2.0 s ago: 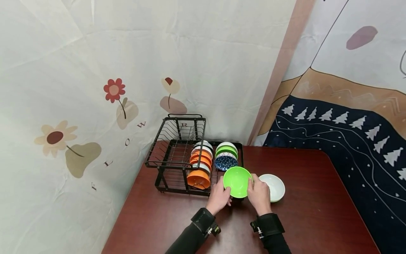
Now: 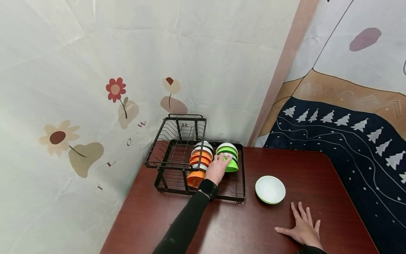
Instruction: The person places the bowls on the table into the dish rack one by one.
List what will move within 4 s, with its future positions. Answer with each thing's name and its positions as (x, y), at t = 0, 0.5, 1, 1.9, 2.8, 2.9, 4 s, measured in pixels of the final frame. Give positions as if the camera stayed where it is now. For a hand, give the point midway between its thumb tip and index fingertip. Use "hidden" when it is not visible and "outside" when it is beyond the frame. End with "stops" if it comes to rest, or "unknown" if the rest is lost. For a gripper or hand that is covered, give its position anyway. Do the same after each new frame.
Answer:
white bowl: (270, 190) (270, 190) (270, 190) (270, 190) (270, 190) (270, 190) (279, 185)
left hand: (227, 161) (227, 164) (225, 167) (194, 209) unknown
right hand: (288, 217) (288, 217) (288, 217) (288, 217) (296, 201) (297, 196) (294, 187)

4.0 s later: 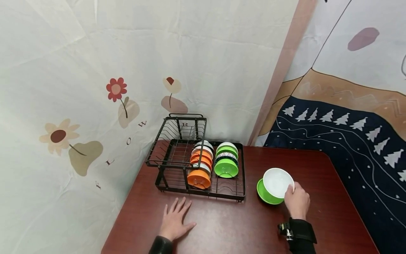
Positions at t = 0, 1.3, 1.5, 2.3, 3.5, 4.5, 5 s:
white bowl: (278, 183) (245, 182) (241, 184) (232, 177) (231, 170) (230, 176) (230, 176)
left hand: (194, 214) (229, 187) (234, 185) (221, 174) (226, 168) (225, 170) (222, 173)
right hand: (294, 186) (260, 181) (256, 181) (279, 188) (288, 218) unknown

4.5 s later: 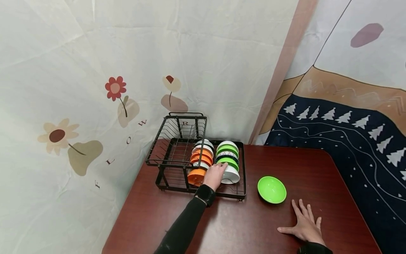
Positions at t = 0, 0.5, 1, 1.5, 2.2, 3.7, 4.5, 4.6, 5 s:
green bowl: (272, 190) (272, 190) (272, 190) (272, 190) (272, 190) (271, 181) (240, 180) (239, 180) (235, 182)
left hand: (225, 169) (223, 172) (214, 187) (198, 208) (197, 214) (197, 213) (215, 196) (220, 190) (230, 184)

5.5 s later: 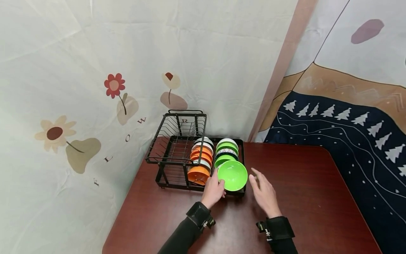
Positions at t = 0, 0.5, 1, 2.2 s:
green bowl: (232, 176) (228, 169) (230, 171) hidden
left hand: (223, 174) (218, 166) (223, 172) unknown
right hand: (253, 174) (272, 198) (276, 207) unknown

